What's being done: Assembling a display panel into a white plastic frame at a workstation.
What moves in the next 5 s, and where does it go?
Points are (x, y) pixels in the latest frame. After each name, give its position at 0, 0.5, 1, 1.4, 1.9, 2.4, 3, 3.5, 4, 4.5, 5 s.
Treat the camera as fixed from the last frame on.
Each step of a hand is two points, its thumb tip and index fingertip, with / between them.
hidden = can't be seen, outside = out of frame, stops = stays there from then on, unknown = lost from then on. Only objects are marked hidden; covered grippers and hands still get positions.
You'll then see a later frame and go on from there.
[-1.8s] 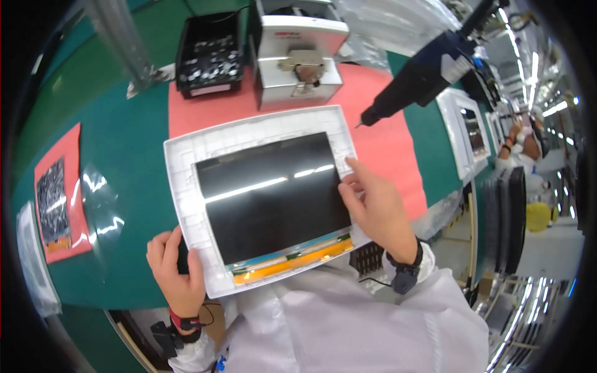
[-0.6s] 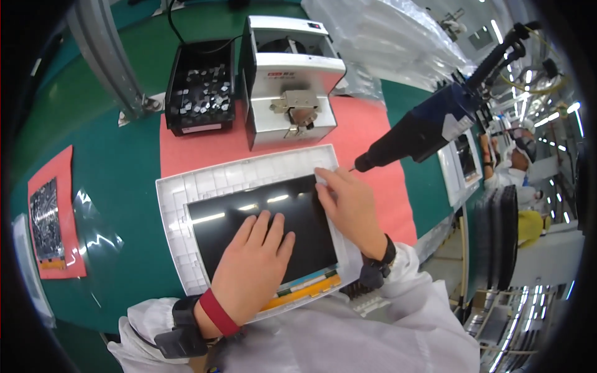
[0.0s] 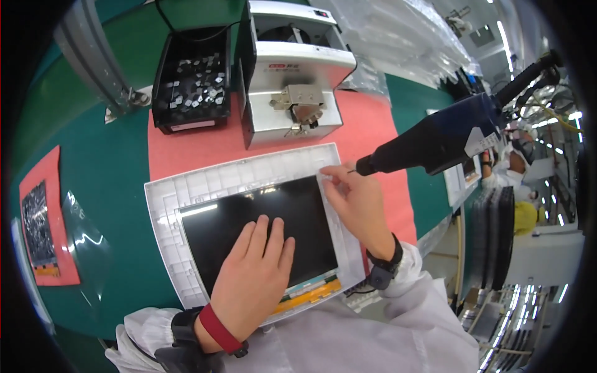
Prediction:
left hand: (277, 273)/(286, 240) (279, 269)/(287, 240) (280, 268)/(286, 240) (278, 267)/(285, 240) (280, 267)/(287, 239) (285, 266)/(287, 238) (284, 262)/(285, 235) (292, 267)/(294, 237) (295, 266)/(297, 237) stops
right hand: (328, 185)/(326, 175) (331, 199)/(329, 190) (324, 186)/(326, 174) (324, 188)/(324, 179) (324, 197)/(322, 175) (325, 195)/(325, 176) (323, 190)/(322, 181) (201, 216)/(189, 209) (200, 209)/(188, 206) stops

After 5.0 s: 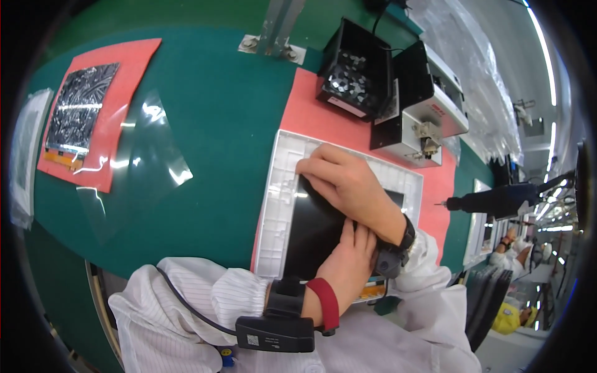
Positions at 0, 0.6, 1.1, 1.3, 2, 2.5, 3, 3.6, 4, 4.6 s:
clear protective film: (316, 229) (316, 229) (316, 229) (316, 229) (316, 229) (316, 229) (316, 229) (315, 207) (294, 198) (307, 209)
left hand: (361, 264)/(370, 239) (360, 263)/(369, 241) (360, 264)/(371, 239) (359, 265)/(369, 238) (361, 265)/(373, 238) (362, 263)/(372, 238) (361, 264)/(372, 237) (358, 263)/(370, 235) (313, 207)/(343, 195) (283, 227)/(319, 214)
right hand: (312, 180)/(302, 169) (313, 183)/(301, 171) (315, 183)/(302, 172) (313, 179)/(304, 170) (315, 180)/(305, 171) (313, 175)/(307, 168) (312, 183)/(304, 172) (350, 209)/(351, 206) (340, 208)/(343, 205) (374, 254)/(369, 251)

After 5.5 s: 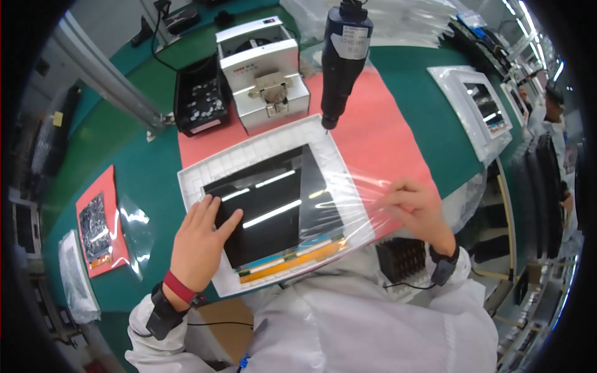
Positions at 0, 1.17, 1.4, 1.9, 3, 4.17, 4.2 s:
clear protective film: (347, 213) (351, 278) (383, 287) (456, 196) hidden hidden hidden
left hand: (216, 235)/(236, 211) (350, 287)/(367, 280) (365, 300)/(381, 297) (184, 321)/(199, 321) (178, 277)/(183, 282) (190, 115)/(195, 101) (187, 114)/(193, 97)
right hand: (389, 211)/(384, 205) (344, 310)/(357, 270) (383, 291)/(389, 273) (460, 196)/(455, 194) (445, 209)/(447, 203) (340, 90)/(342, 87) (332, 89)/(335, 88)

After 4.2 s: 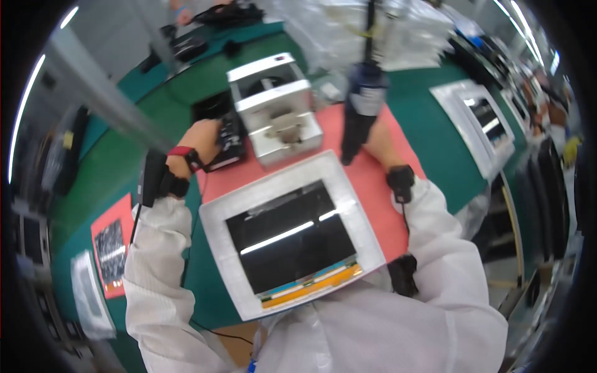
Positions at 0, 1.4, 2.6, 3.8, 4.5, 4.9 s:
small metal clip: hidden hidden (241, 233) (240, 224) (240, 224) (266, 194)
left hand: (217, 143)/(223, 126) (240, 112)/(229, 117) (238, 229)/(242, 225) (232, 222)/(241, 236) (235, 222)/(239, 238) (228, 221)/(235, 237)
right hand: (354, 123)/(356, 121) (363, 126)/(361, 127) (250, 236)/(244, 230) (251, 227)/(244, 221) (245, 226)/(242, 219) (271, 196)/(270, 193)

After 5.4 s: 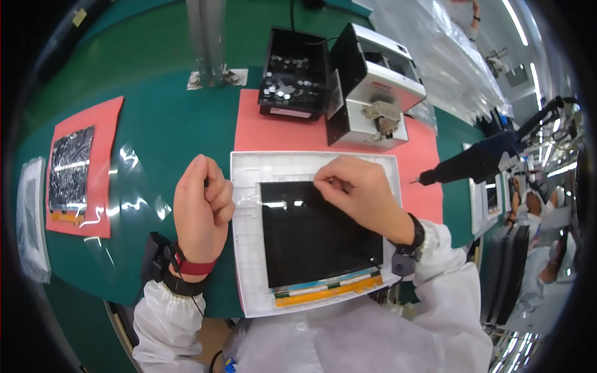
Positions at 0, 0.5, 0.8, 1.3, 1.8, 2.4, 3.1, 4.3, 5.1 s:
small metal clip: (313, 181) (298, 175) (289, 176) (283, 181) (285, 181) hidden hidden hidden hidden
right hand: (323, 186)/(325, 180) (304, 174)/(301, 175) (298, 179)/(297, 174) (293, 183)/(291, 180) (297, 184)/(291, 179) (306, 177)/(304, 174) (339, 165)/(337, 158) (409, 181)/(411, 170) (359, 328)/(348, 328)

